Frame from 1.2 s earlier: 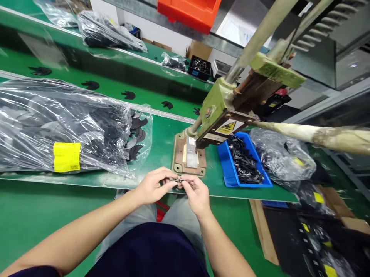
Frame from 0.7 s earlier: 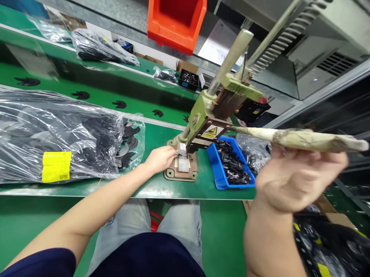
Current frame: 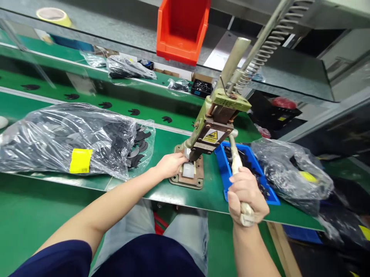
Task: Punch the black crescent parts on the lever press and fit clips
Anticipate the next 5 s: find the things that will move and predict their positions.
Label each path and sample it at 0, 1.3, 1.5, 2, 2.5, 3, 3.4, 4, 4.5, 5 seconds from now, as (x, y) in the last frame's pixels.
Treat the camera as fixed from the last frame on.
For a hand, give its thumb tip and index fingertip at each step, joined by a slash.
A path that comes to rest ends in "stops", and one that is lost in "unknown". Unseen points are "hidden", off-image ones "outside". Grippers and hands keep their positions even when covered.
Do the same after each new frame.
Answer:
press lever with tape-wrapped handle: (239, 173) (239, 176) (238, 175) (239, 175) (239, 171) (239, 171) (239, 171) (239, 171) (239, 172) (308, 144)
black crescent part: hidden hidden hidden hidden hidden (151, 135) (175, 156) (183, 157) (183, 159) (178, 163)
left hand: (184, 163)/(190, 162) (183, 158)/(176, 160) (190, 158)/(183, 158) (191, 159)/(189, 159) (165, 145)/(164, 145) (150, 141)/(150, 135) (173, 159)/(171, 160) (187, 159)/(181, 159) (187, 159)/(181, 161) (183, 163)/(173, 165)
right hand: (231, 190)/(235, 200) (230, 191)/(232, 200) (230, 191)/(233, 200) (231, 192)/(233, 200) (231, 190)/(232, 198) (232, 189)/(232, 199) (232, 190)/(233, 199) (233, 191)/(233, 199) (236, 191)/(235, 199) (229, 164)/(242, 154)

